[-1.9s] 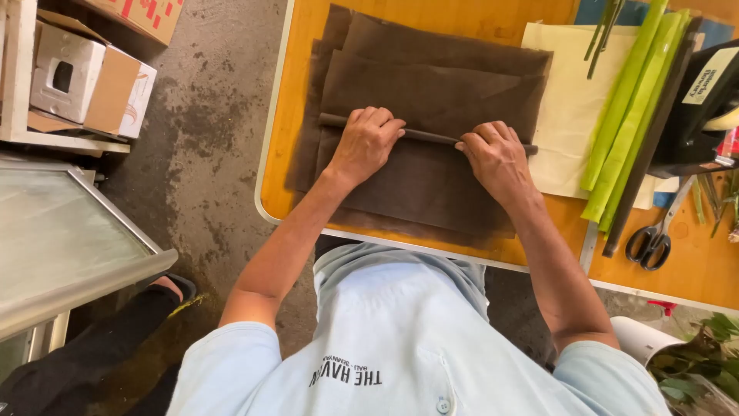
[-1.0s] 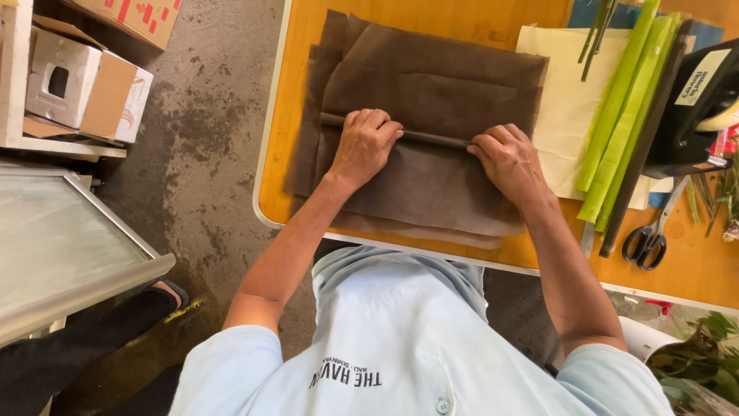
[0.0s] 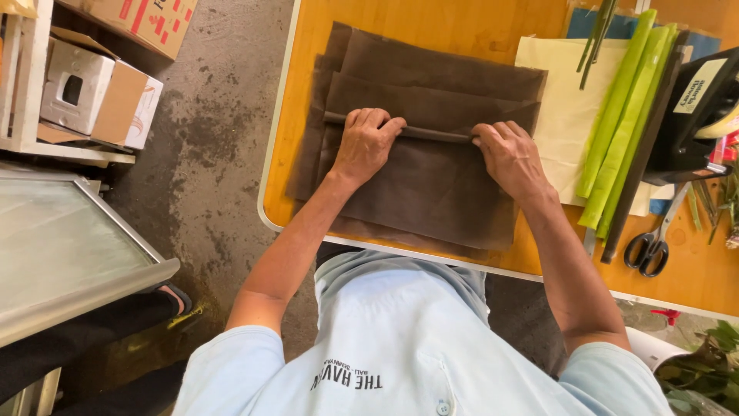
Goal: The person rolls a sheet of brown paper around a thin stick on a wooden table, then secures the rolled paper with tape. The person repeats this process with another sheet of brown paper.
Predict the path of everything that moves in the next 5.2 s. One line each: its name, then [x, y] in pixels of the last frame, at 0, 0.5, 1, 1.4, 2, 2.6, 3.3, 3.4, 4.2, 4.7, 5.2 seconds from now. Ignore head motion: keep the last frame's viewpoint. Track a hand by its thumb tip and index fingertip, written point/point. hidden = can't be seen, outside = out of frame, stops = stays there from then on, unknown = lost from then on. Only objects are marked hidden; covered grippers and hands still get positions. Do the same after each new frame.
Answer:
rolled brown paper tube: [432, 134] [433, 130] [434, 125] [433, 122] [434, 113] [438, 106] [449, 102] [450, 105] [480, 71] [551, 100] [589, 105]
left hand: [398, 129]/[400, 123] [401, 125]/[398, 122] [405, 122]/[402, 116] [406, 117]/[405, 112] [409, 110]/[408, 104] [416, 108]/[419, 96] [430, 109]/[441, 93] [431, 105]/[438, 95] [419, 59]/outside [588, 10]/[604, 0] [646, 8]/[650, 16]
right hand: [475, 140]/[476, 132] [473, 141]/[479, 134] [479, 128]/[479, 126] [473, 132]/[478, 125] [477, 115]/[482, 113] [477, 111]/[483, 105] [491, 110]/[491, 98] [485, 119]/[492, 94] [513, 144]/[515, 115] [533, 184]/[530, 153] [541, 207]/[566, 179]

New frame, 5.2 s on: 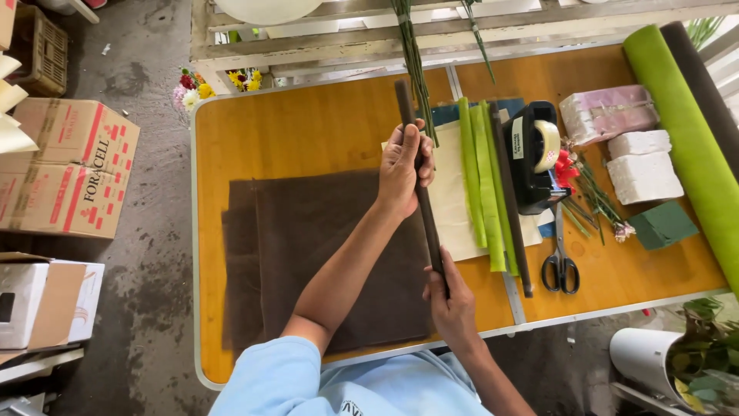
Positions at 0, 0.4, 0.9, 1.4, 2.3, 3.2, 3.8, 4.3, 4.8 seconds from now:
rolled brown paper tube: [421, 194] [410, 193] [403, 185] [403, 190] [428, 210] [432, 223] [443, 229] [456, 235] [465, 240]
left hand: [412, 130]/[423, 129] [400, 122]/[414, 124] [386, 118]/[399, 113] [390, 119]/[404, 117] [428, 137]/[437, 131] [435, 143]/[445, 137] [457, 156]/[466, 153] [487, 176]/[494, 172] [541, 204]/[542, 202]
right hand: [434, 279]/[442, 249] [409, 285]/[411, 263] [419, 273]/[424, 251] [411, 276]/[417, 255] [425, 281]/[433, 261] [429, 251]/[441, 229] [434, 256]/[449, 239] [489, 252]/[496, 243] [558, 177]/[553, 179]

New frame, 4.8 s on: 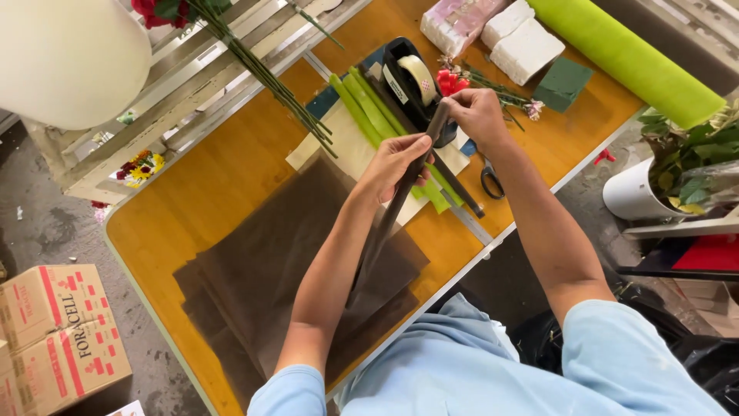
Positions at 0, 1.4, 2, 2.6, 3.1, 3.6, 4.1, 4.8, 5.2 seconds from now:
rolled brown paper tube: [396, 202] [399, 192] [404, 178] [402, 178] [386, 187] [388, 182] [385, 188] [317, 225] [302, 248]
left hand: [429, 137]/[434, 133] [449, 144]/[451, 140] [450, 137]/[450, 129] [452, 141]/[455, 135] [450, 144]/[449, 132] [449, 147]/[447, 133] [453, 159]/[455, 144] [392, 210]/[392, 190] [365, 237]/[364, 215]
right hand: [443, 100]/[441, 103] [476, 110]/[490, 98] [478, 122]/[490, 113] [467, 127]/[477, 105] [461, 107]/[467, 96] [458, 113]/[475, 99] [486, 116]/[485, 104] [411, 209]/[408, 188] [383, 235]/[376, 210]

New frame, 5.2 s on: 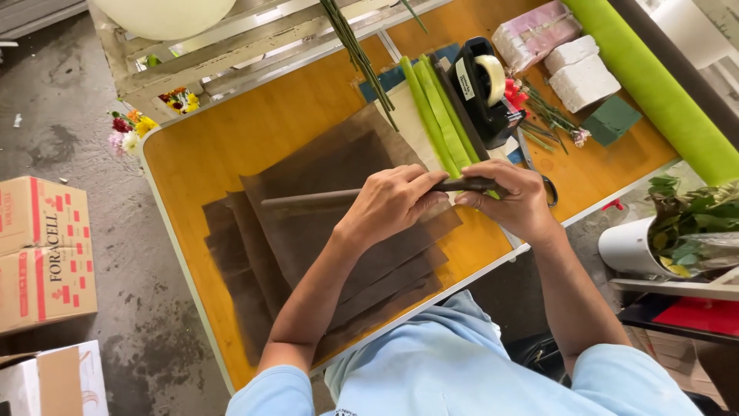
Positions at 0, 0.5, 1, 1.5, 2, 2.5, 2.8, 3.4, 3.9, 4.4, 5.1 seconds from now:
rolled brown paper tube: [375, 194] [399, 112] [345, 160] [349, 163] [366, 185] [383, 211] [387, 226] [405, 210] [512, 116] [487, 157] [447, 136]
left hand: [442, 196]/[445, 175] [348, 130]/[278, 116] [294, 120]/[312, 110] [316, 115]/[309, 90] [349, 119]/[347, 96] [397, 156]/[404, 144] [409, 170]/[416, 159] [431, 156]/[440, 140] [569, 57]/[580, 28] [540, 144]/[562, 122] [508, 125]/[522, 104]
right hand: [457, 199]/[461, 172] [489, 180]/[491, 182] [419, 232]/[421, 224] [393, 255]/[394, 236] [419, 245]/[421, 227] [485, 196]/[502, 180] [530, 178]/[541, 169] [431, 236]/[425, 230] [435, 235]/[415, 234] [442, 237]/[427, 236] [519, 100]/[516, 110]

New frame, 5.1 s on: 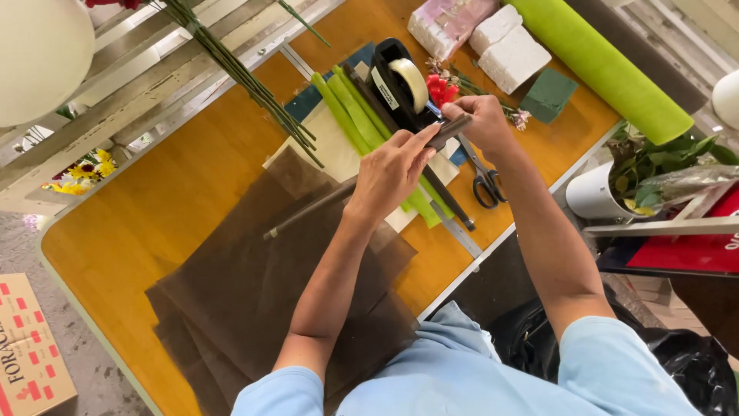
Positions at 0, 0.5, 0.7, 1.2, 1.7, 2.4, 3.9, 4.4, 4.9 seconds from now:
rolled brown paper tube: [367, 177] [347, 173] [342, 175] [348, 187] [369, 187] [375, 187] [378, 190] stops
left hand: [429, 152]/[439, 126] [410, 143]/[418, 124] [404, 147]/[412, 133] [423, 164]/[428, 153] [433, 157]/[443, 141] [435, 157]/[453, 138] [438, 157]/[454, 133] stops
right hand: [442, 107]/[442, 116] [438, 105]/[436, 109] [449, 103]/[449, 111] [462, 123]/[463, 134] [468, 139]/[467, 145] [467, 149]/[465, 150] [471, 148]/[466, 154] [462, 147]/[459, 147] [461, 145]/[469, 124]

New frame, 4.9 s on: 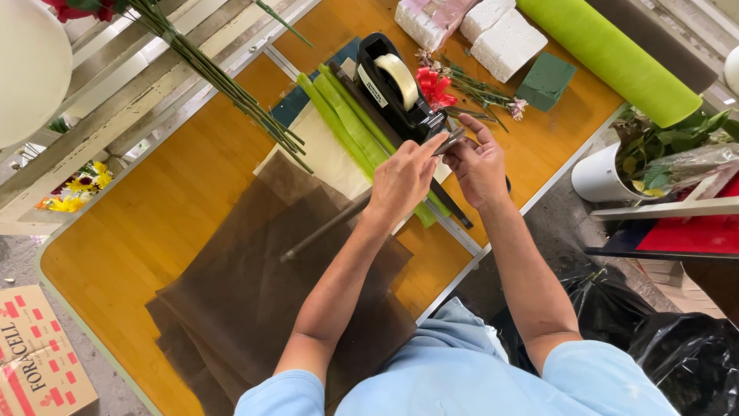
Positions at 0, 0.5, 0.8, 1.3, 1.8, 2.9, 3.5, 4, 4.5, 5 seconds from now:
rolled brown paper tube: [373, 194] [362, 196] [367, 196] [378, 196] [387, 193] [340, 229] [293, 218] [305, 222] [292, 225] [285, 245]
left hand: [432, 160]/[445, 133] [431, 162]/[441, 142] [433, 161]/[440, 144] [447, 169]/[448, 141] [459, 192]/[465, 170] [387, 203]/[387, 175] [309, 208]/[299, 160] [345, 213]/[314, 172] [310, 198]/[286, 175] [309, 217]/[287, 184]
right hand: [453, 141]/[461, 118] [435, 126]/[439, 131] [440, 127]/[441, 127] [478, 121]/[460, 126] [508, 145]/[470, 152] [461, 187]/[436, 133] [335, 182]/[345, 168] [349, 170]/[360, 164] [322, 202]/[335, 193] [296, 225]/[320, 213]

